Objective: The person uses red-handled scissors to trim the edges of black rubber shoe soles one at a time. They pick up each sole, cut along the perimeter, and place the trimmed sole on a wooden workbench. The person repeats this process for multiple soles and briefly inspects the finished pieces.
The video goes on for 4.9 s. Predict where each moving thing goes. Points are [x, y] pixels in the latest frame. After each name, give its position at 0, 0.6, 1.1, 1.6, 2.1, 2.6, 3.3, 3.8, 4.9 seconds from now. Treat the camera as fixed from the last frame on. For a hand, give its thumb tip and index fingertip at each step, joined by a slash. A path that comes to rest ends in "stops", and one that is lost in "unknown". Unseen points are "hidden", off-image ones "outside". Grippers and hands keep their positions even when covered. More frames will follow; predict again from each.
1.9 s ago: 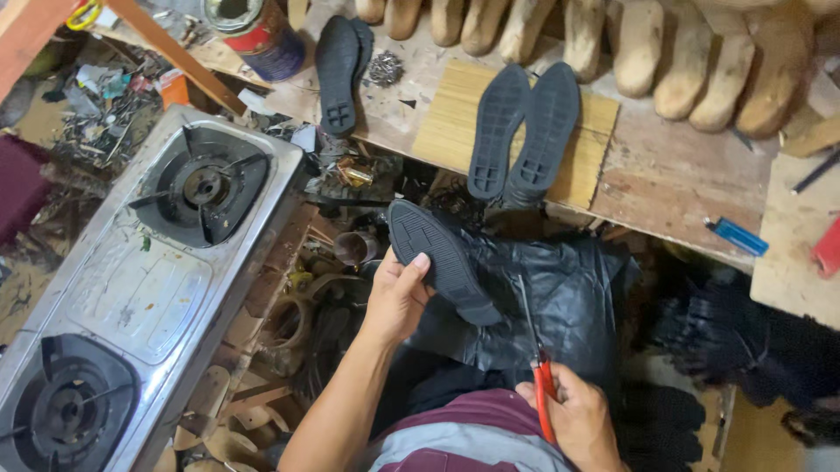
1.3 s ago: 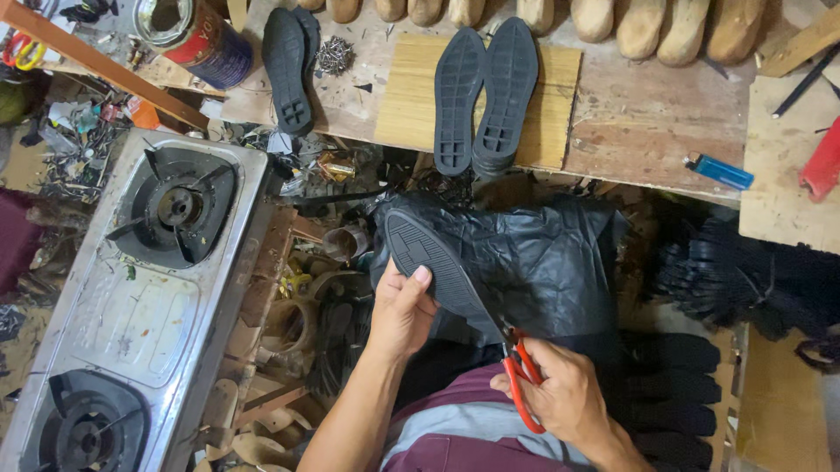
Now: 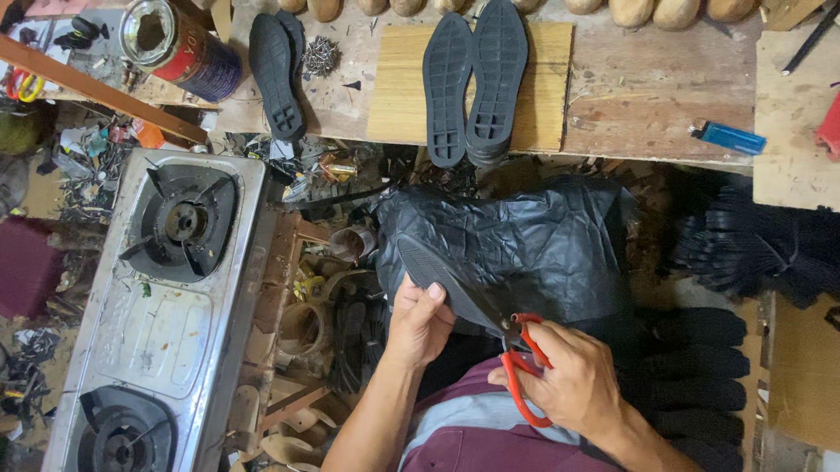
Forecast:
red-handled scissors: [513, 341] [512, 343] [517, 367] [498, 375] [497, 379] [512, 392] [525, 396] [543, 412] [529, 387]
black rubber shoe sole: [448, 282] [448, 288] [449, 306] [437, 325] [436, 332] [437, 338] [455, 357] [434, 367] [424, 364]
left hand: [437, 287]/[441, 251] [437, 294]/[441, 260] [436, 309]/[438, 282] [430, 332]/[438, 306] [429, 341]/[439, 320] [427, 345]/[434, 321] [445, 364]/[456, 342] [424, 374]/[437, 346] [415, 372]/[431, 347]
right hand: [490, 377]/[520, 331] [493, 383]/[521, 333] [499, 400]/[524, 357] [479, 411]/[505, 368] [476, 415]/[503, 371] [495, 424]/[517, 395] [504, 439]/[531, 395] [538, 456]/[554, 413] [526, 420]/[537, 388]

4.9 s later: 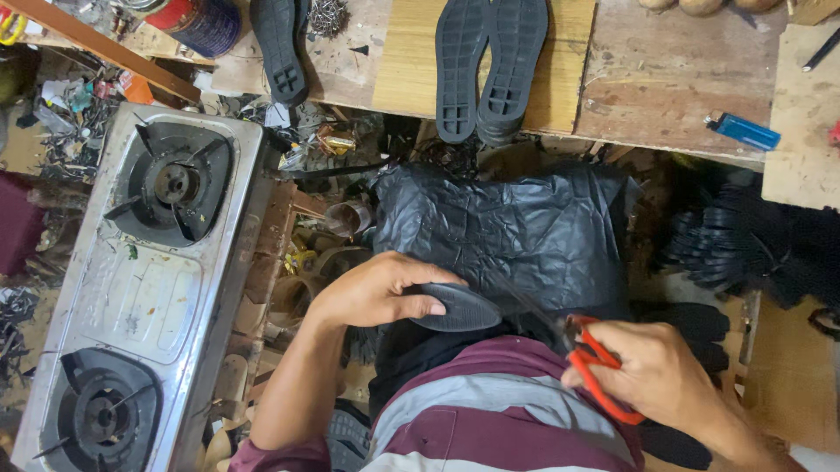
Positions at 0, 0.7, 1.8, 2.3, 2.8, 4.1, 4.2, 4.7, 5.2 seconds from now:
red-handled scissors: [572, 344] [536, 281] [546, 314] [550, 327] [552, 325] [528, 320] [532, 315] [534, 313] [532, 326]
black rubber shoe sole: [453, 307] [477, 278] [441, 233] [431, 233] [437, 236] [485, 294] [488, 294] [467, 278] [484, 300]
left hand: [442, 314]/[462, 288] [444, 290]/[452, 256] [434, 254]/[418, 217] [426, 257]/[413, 222] [432, 264]/[422, 227] [476, 281]/[470, 250] [476, 281]/[471, 249] [428, 253]/[434, 232] [461, 291]/[467, 266]
right hand: [569, 380]/[581, 345] [511, 316]/[521, 297] [531, 346]/[550, 311] [539, 350]/[548, 332] [538, 353]/[549, 332] [523, 337]/[524, 334] [531, 337]/[519, 331] [514, 341]/[540, 327] [511, 369]/[540, 310]

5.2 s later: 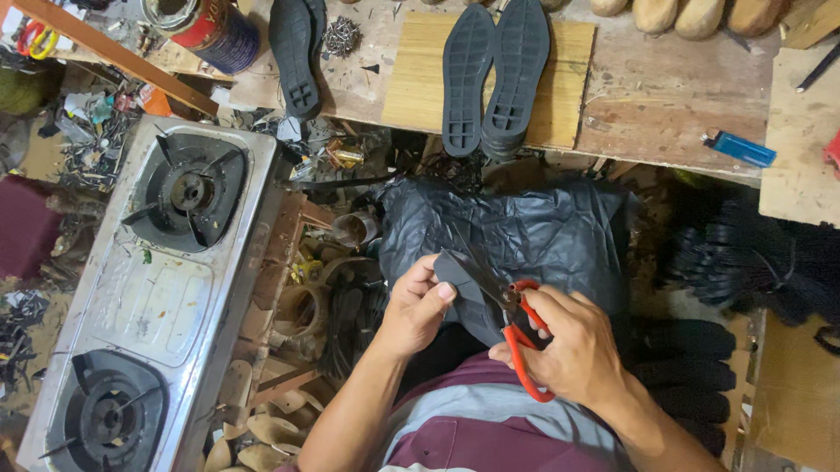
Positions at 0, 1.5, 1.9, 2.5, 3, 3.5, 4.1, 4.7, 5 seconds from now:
red-handled scissors: [512, 317] [568, 340] [565, 336] [539, 316] [533, 316] [526, 320] [482, 323] [475, 324] [476, 332]
black rubber shoe sole: [470, 296] [480, 296] [463, 296] [423, 236] [422, 235] [399, 236] [394, 249] [393, 251] [397, 256]
left hand: [449, 287]/[455, 265] [471, 312]/[482, 254] [449, 307]/[472, 258] [438, 265]/[438, 232] [446, 269]/[449, 236] [398, 244]/[400, 220] [405, 257]/[400, 239] stops
right hand: [492, 357]/[519, 303] [557, 383]/[578, 336] [564, 371]/[583, 341] [524, 341]/[544, 320] [518, 351]/[538, 310] [513, 345]/[532, 331] [468, 352]/[486, 321] [465, 345]/[477, 329] [467, 350]/[478, 341]

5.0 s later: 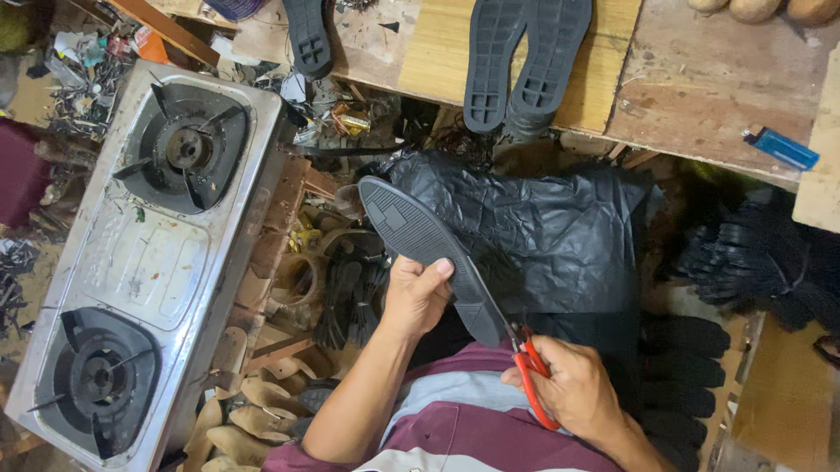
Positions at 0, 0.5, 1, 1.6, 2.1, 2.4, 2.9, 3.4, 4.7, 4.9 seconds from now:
red-handled scissors: [521, 351] [519, 351] [522, 356] [517, 358] [515, 344] [522, 339] [559, 343] [590, 362] [552, 293] [547, 293]
black rubber shoe sole: [437, 257] [448, 274] [456, 280] [456, 283] [459, 284] [464, 283] [435, 252] outside outside outside
left hand: [447, 263]/[446, 240] [460, 280]/[461, 258] [468, 290]/[471, 269] [466, 294]/[470, 271] [468, 301]/[474, 276] [470, 305]/[476, 281] [437, 258]/[448, 240] [499, 51]/[493, 25] [493, 36]/outside [504, 87]/[532, 16]
right hand: [510, 371]/[523, 361] [506, 382]/[530, 371] [510, 380]/[526, 378] [499, 380]/[518, 383] [498, 372]/[523, 364] [504, 368]/[525, 361] [548, 371]/[550, 349] [581, 386]/[600, 388] [540, 314]/[561, 307] [535, 311]/[560, 308]

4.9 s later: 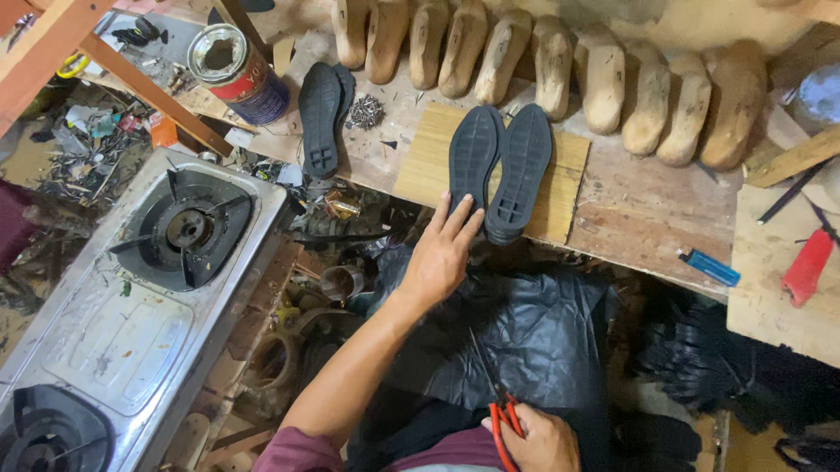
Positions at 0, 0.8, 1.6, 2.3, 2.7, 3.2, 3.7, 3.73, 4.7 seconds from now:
red-handled scissors: [499, 404] [495, 414] [502, 415] [497, 450] [495, 462] outside outside outside outside
black rubber shoe sole: [472, 163] [458, 195] stops
black rubber shoe sole: [319, 119] [319, 119] [346, 159] [425, 329] [425, 356] [423, 365] [425, 377] stops
left hand: [461, 249]/[479, 209] [453, 268]/[459, 219] [336, 252]/[343, 211] [413, 368]/[412, 334] [423, 385]/[426, 352] [419, 386]/[422, 355] [426, 406]/[433, 372] [426, 407]/[433, 372] [431, 410]/[445, 386]
right hand: [489, 421]/[510, 418] [478, 430]/[501, 421] [490, 432]/[508, 420] outside/[498, 455] outside/[498, 459] outside outside outside outside

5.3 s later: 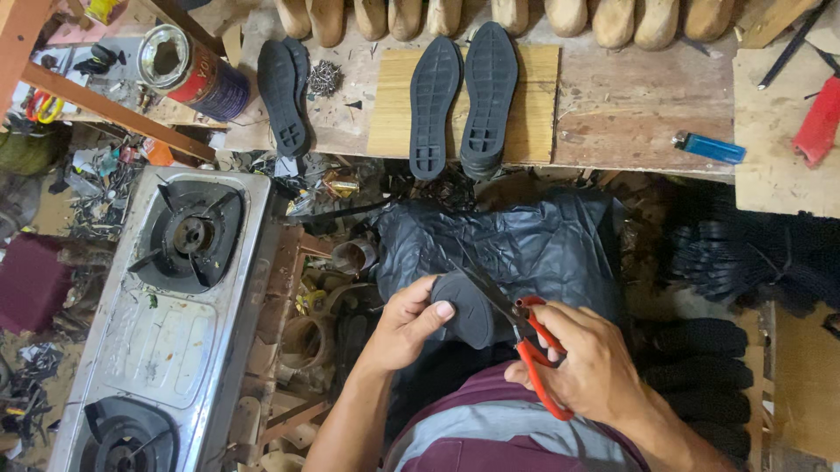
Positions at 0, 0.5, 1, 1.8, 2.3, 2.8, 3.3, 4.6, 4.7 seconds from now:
red-handled scissors: [521, 328] [536, 340] [558, 361] [568, 363] [564, 368] [562, 367] [556, 359] [518, 344] [517, 347]
black rubber shoe sole: [462, 309] [455, 310] [444, 314] [447, 322] [457, 330] [455, 329] [452, 325] [404, 267] [399, 268]
left hand: [447, 308]/[460, 289] [442, 309]/[454, 287] [431, 314]/[445, 291] [438, 330]/[457, 289] [448, 341]/[472, 287] [447, 338]/[472, 287] [441, 338]/[464, 277] [408, 281]/[400, 254] [405, 285]/[399, 257]
right hand: [508, 378]/[525, 320] [519, 388]/[542, 344] [552, 403]/[569, 362] [564, 411]/[583, 368] [560, 417]/[585, 369] [563, 415]/[582, 376] [557, 392]/[573, 370] [509, 383]/[528, 347] [506, 386]/[526, 350]

